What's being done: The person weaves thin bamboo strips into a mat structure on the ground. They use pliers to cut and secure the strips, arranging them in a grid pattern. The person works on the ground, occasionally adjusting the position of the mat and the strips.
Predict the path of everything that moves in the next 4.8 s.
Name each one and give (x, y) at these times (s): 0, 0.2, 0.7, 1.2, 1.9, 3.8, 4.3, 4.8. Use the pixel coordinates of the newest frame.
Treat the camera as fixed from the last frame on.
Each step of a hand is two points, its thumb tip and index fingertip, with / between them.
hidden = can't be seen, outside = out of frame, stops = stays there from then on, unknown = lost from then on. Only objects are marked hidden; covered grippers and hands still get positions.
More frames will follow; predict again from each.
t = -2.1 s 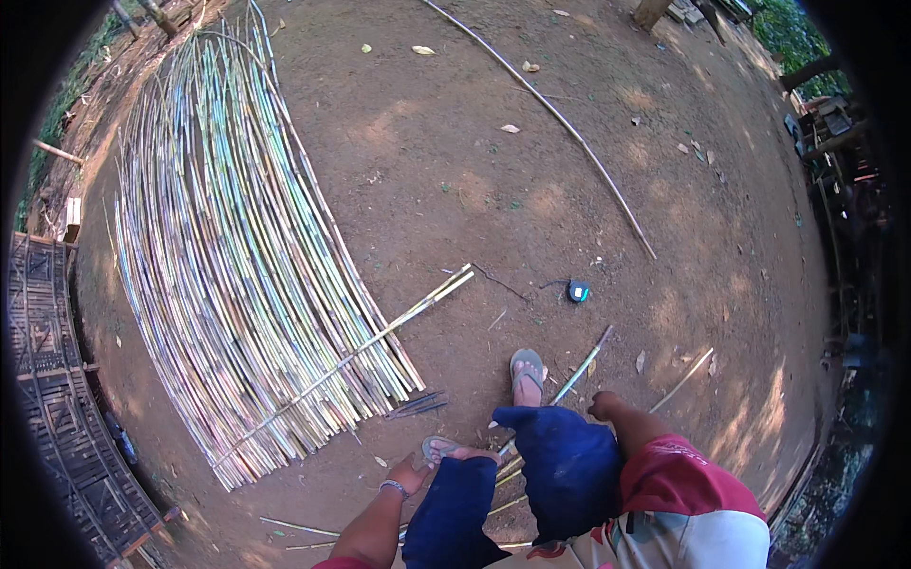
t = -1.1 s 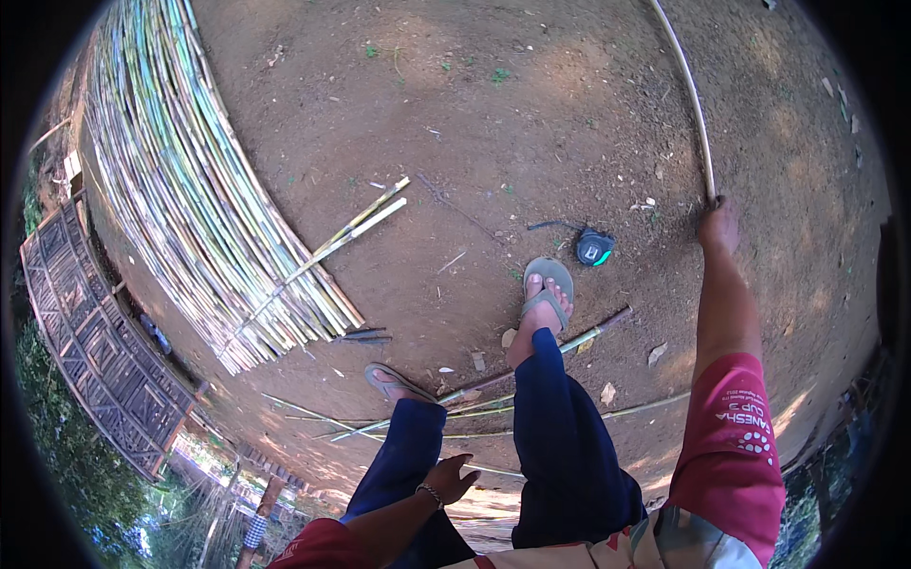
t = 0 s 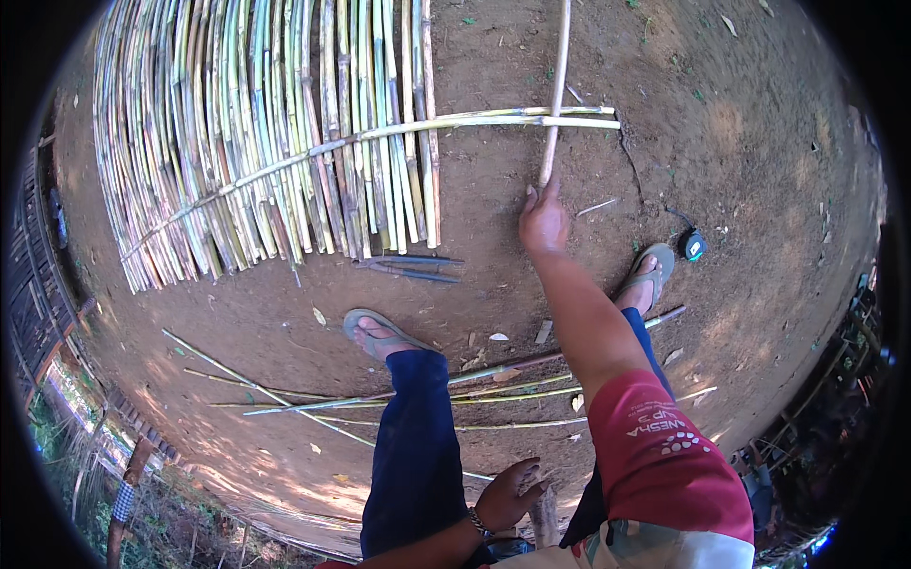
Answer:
pale tan bamboo pole: (561, 74) (478, 78) (459, 82) (452, 79) outside stops
left hand: (545, 484)/(535, 461) (539, 490)/(530, 464) (541, 495)/(535, 465) (546, 489)/(538, 462) (565, 477)/(550, 455) (440, 513)/(433, 488) (509, 517)/(497, 498) (545, 540)/(532, 514)
right hand: (530, 190)/(548, 179) (467, 190)/(490, 170) (452, 196)/(469, 163) (449, 191)/(464, 159) (515, 253)/(519, 239) (593, 474)/(604, 423) (786, 377)/(789, 320) (747, 510)/(759, 441)

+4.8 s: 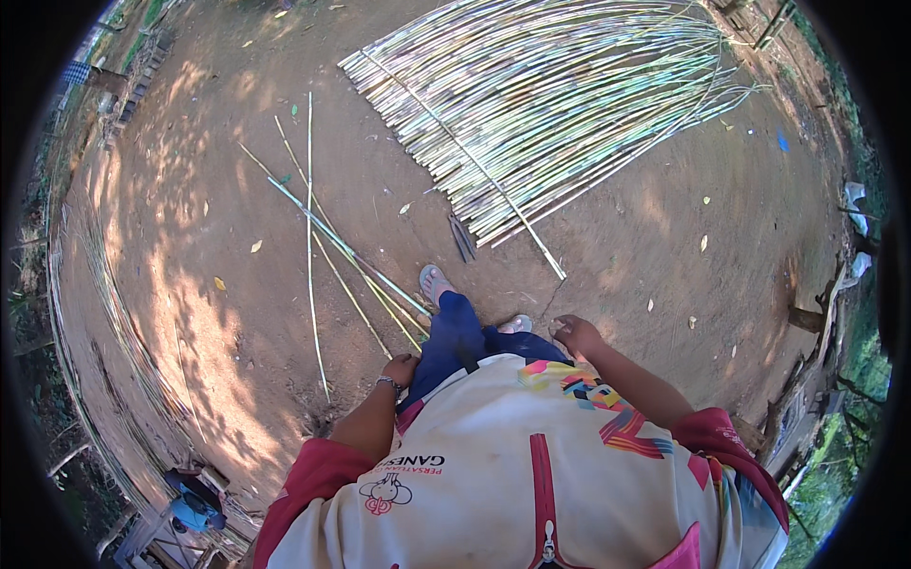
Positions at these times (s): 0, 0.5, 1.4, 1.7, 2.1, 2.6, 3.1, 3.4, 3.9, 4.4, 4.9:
pale tan bamboo pole: (605, 178) (605, 178) (605, 178) (605, 178) (605, 178) (605, 178) (605, 178) (605, 178) (605, 178) (605, 178) (555, 207)
thin green bamboo strip: hidden hidden hidden hidden hidden hidden (536, 184) (536, 184) (530, 184) (519, 191) (522, 192)
left hand: (422, 361)/(412, 357) (449, 306)/(440, 304) (634, 257)/(625, 261) (638, 255)/(630, 259) (639, 250)/(632, 255) stops
right hand: (551, 336)/(557, 324) (577, 326)/(574, 311) (566, 189)/(562, 185) (540, 181)/(536, 179) (533, 182)/(530, 183) (531, 189)/(527, 187) (527, 195)/(524, 192) (498, 208)/(495, 207) (494, 208)/(493, 207) (483, 214)/(480, 215) (556, 216)/(550, 212)

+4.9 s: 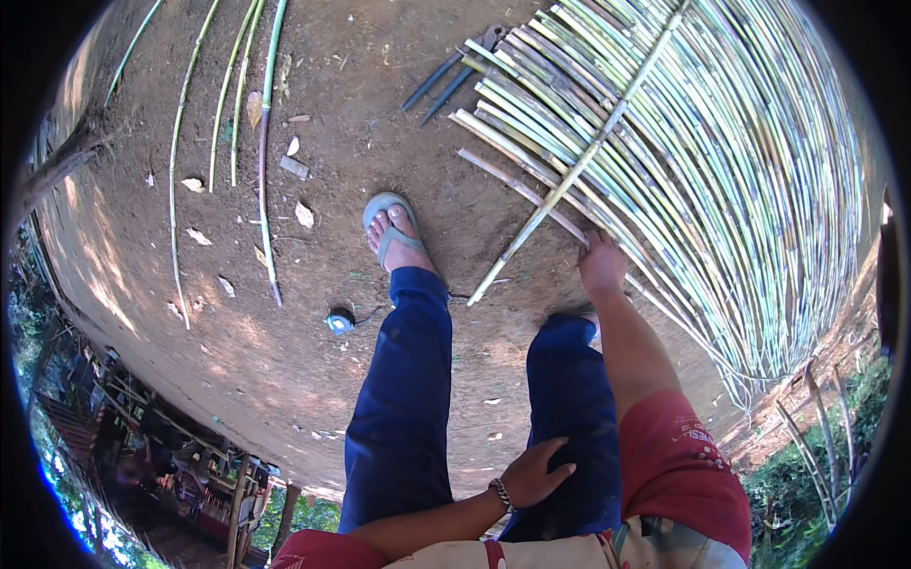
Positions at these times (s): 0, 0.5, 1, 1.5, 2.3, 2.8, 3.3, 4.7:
pale tan bamboo pole: (609, 262) (610, 256) (625, 273) (659, 277) (659, 277) (659, 277) (659, 277) (636, 275)
left hand: (572, 466)/(562, 438) (565, 468)/(556, 438) (564, 470)/(555, 441) (546, 457)/(538, 420) (322, 428)/(309, 412) (363, 430)/(352, 411) (441, 232)/(435, 185) (479, 217)/(492, 150)
right hand: (582, 245)/(585, 231) (581, 232)/(589, 222) (599, 233)/(604, 222) (588, 350)/(605, 337) (611, 378)/(621, 363) (656, 337)/(662, 322) (656, 277)/(663, 256) (632, 283)/(647, 274)

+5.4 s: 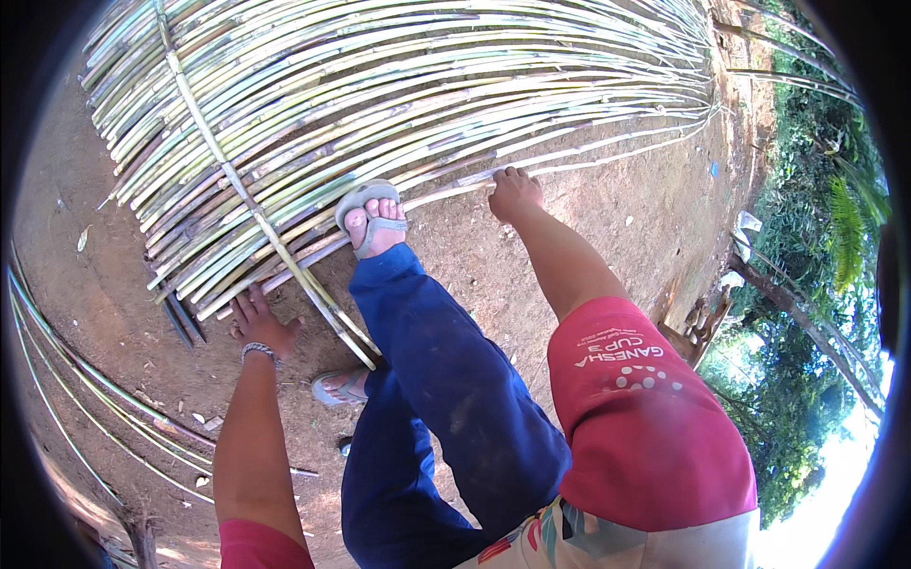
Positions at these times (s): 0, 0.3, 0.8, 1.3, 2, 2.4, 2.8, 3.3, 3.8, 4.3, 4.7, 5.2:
pale tan bamboo pole: (463, 189) (468, 198) (463, 192) (457, 191) (431, 196) (406, 201) (385, 203) stops
thin green bamboo strip: (391, 159) (391, 159) (391, 159) (391, 159) (391, 159) (391, 159) (318, 177) (347, 163) (365, 159) (365, 159) hidden hidden
left hand: (299, 325)/(250, 285) (297, 325)/(249, 284) (296, 326)/(249, 283) (293, 329)/(248, 287) (295, 329)/(253, 285) (286, 314)/(240, 289) (176, 276)/(148, 298) (191, 265)/(167, 284) (216, 250)/(161, 255) (258, 226)/(199, 195) unknown
right hand: (499, 193)/(499, 177) (498, 196)/(506, 189) (500, 203)/(501, 182) (482, 185)/(497, 173) (472, 148)/(476, 153) (451, 142)/(467, 151) (423, 139)/(452, 143) (421, 138)/(451, 145) (384, 126)/(448, 110) (357, 113)/(437, 93) (314, 152)/(300, 97) unknown

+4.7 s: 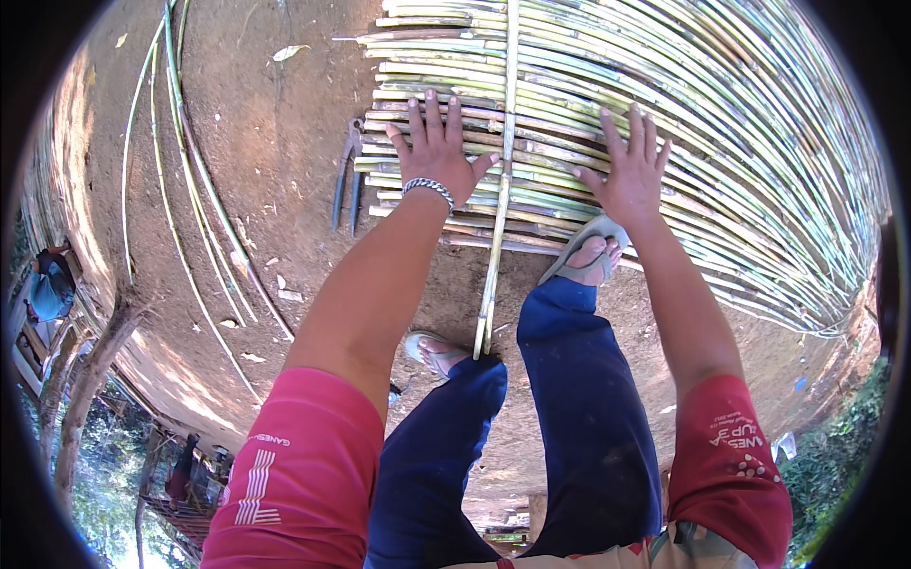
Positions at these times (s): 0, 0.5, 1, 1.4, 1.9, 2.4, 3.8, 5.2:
dark long-handled pliers: (349, 174) (349, 174) (349, 174) (359, 173) (359, 179) (360, 213) (576, 226) (601, 191)

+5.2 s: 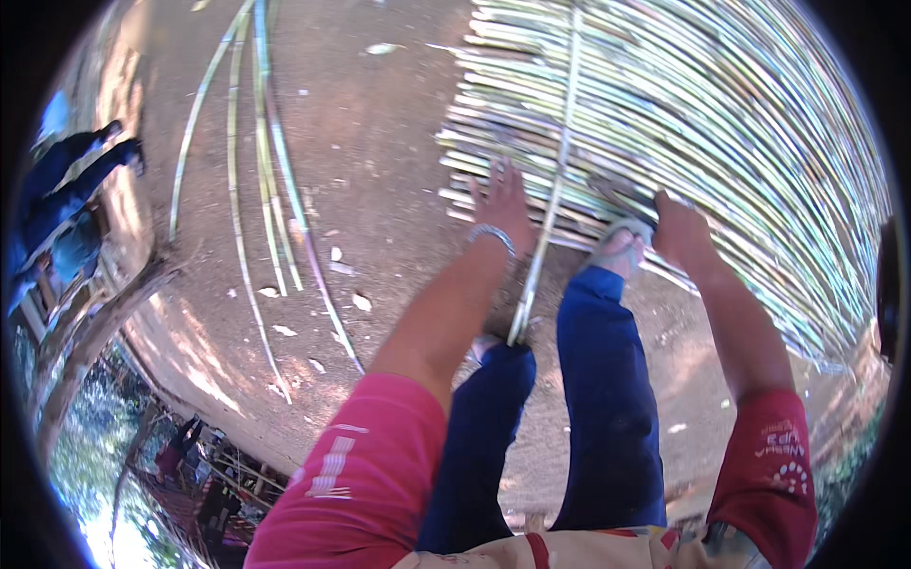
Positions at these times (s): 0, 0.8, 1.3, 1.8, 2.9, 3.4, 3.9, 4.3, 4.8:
dark long-handled pliers: (633, 202) (390, 420) (466, 452) (463, 355) (611, 272) (694, 297) (700, 264) (697, 269) (600, 246)
left hand: (544, 233)/(521, 175) (393, 413)/(399, 412) (464, 440)/(473, 441) (469, 335)/(496, 333) (517, 216)/(535, 180) (518, 214)/(534, 177) (526, 223)/(530, 178) unknown
right hand: (659, 228)/(662, 208) (114, 430)/(102, 334) (64, 419)/(51, 366) (500, 400)/(490, 346) (641, 269)/(617, 232) (675, 283)/(677, 289) (683, 249)/(675, 247) (673, 274)/(675, 274) (597, 288)/(606, 272)

